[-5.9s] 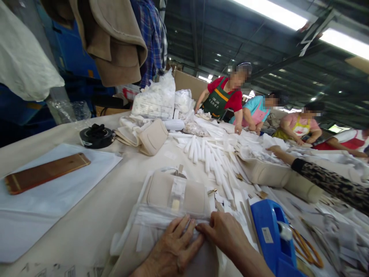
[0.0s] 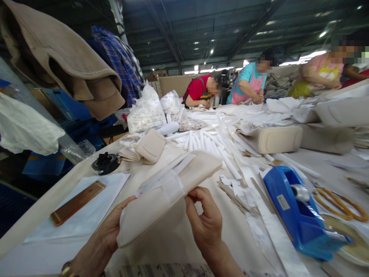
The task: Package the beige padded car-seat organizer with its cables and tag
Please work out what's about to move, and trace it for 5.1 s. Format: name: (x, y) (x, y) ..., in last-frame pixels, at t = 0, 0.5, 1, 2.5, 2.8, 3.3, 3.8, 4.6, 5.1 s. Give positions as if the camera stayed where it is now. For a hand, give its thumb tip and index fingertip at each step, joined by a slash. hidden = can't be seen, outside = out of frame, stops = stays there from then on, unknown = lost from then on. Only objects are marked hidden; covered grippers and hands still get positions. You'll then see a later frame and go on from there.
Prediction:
beige padded organizer bag with wrapped straps: (167, 194) (158, 190) (163, 195) (166, 202) (166, 204) (163, 211) (165, 211) (162, 213) (168, 219)
right hand: (190, 197)/(187, 197) (181, 189)/(178, 189) (188, 200)/(183, 202) (182, 223)/(177, 229) (187, 239)/(181, 236) (180, 235)/(179, 244) (189, 232)/(185, 234) (187, 249)/(174, 242) (186, 261)/(180, 263)

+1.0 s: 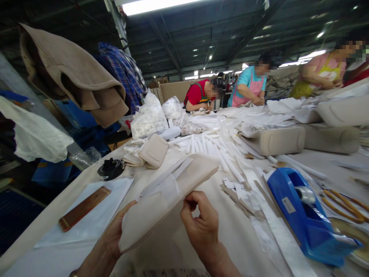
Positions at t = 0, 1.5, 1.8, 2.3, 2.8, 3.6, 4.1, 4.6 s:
beige padded organizer bag with wrapped straps: (166, 199) (170, 205) (170, 207) (167, 215) (169, 215) (166, 216) (172, 223) (169, 221)
right hand: (191, 203)/(186, 205) (185, 226)/(181, 232) (190, 242)/(185, 239) (184, 239)/(182, 247) (193, 236)/(188, 237) (191, 253)/(178, 245) (190, 265)/(185, 267) (205, 207)/(200, 196)

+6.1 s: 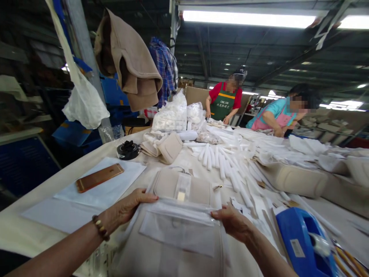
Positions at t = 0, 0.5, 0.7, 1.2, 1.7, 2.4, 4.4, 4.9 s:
beige padded organizer bag with wrapped straps: (179, 227) (183, 213) (184, 209) (184, 204) (183, 203) (181, 201) (182, 203) (178, 203)

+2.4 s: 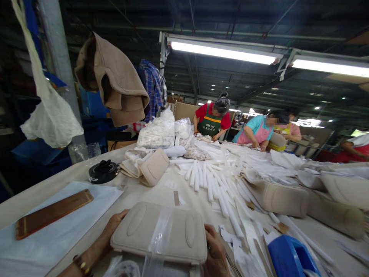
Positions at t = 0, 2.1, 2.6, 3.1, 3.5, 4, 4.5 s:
beige padded organizer bag with wrapped straps: (159, 242) (160, 245) (156, 243) (159, 255) (162, 258) (160, 264) (160, 264)
right hand: (200, 240)/(192, 236) (198, 257)/(202, 255) (205, 239)/(205, 241) (210, 246)/(200, 235) (206, 254)/(195, 235) outside outside

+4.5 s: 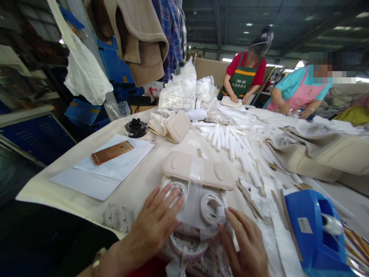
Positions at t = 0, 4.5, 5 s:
left hand: (173, 215)/(183, 200) (176, 223)/(171, 227) (171, 216)/(174, 211)

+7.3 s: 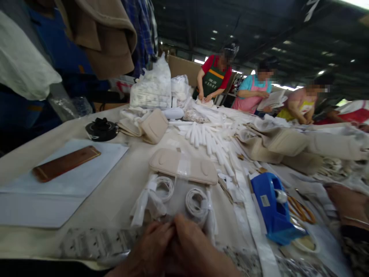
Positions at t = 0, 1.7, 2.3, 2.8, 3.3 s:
left hand: (166, 250)/(175, 230) (168, 248)/(180, 232) (168, 256)/(180, 236) (166, 253)/(177, 232) (169, 252)/(179, 232)
right hand: (175, 240)/(171, 239) (200, 265)/(193, 247) (183, 252)/(183, 232) (199, 245)/(187, 226) (197, 221)/(192, 226)

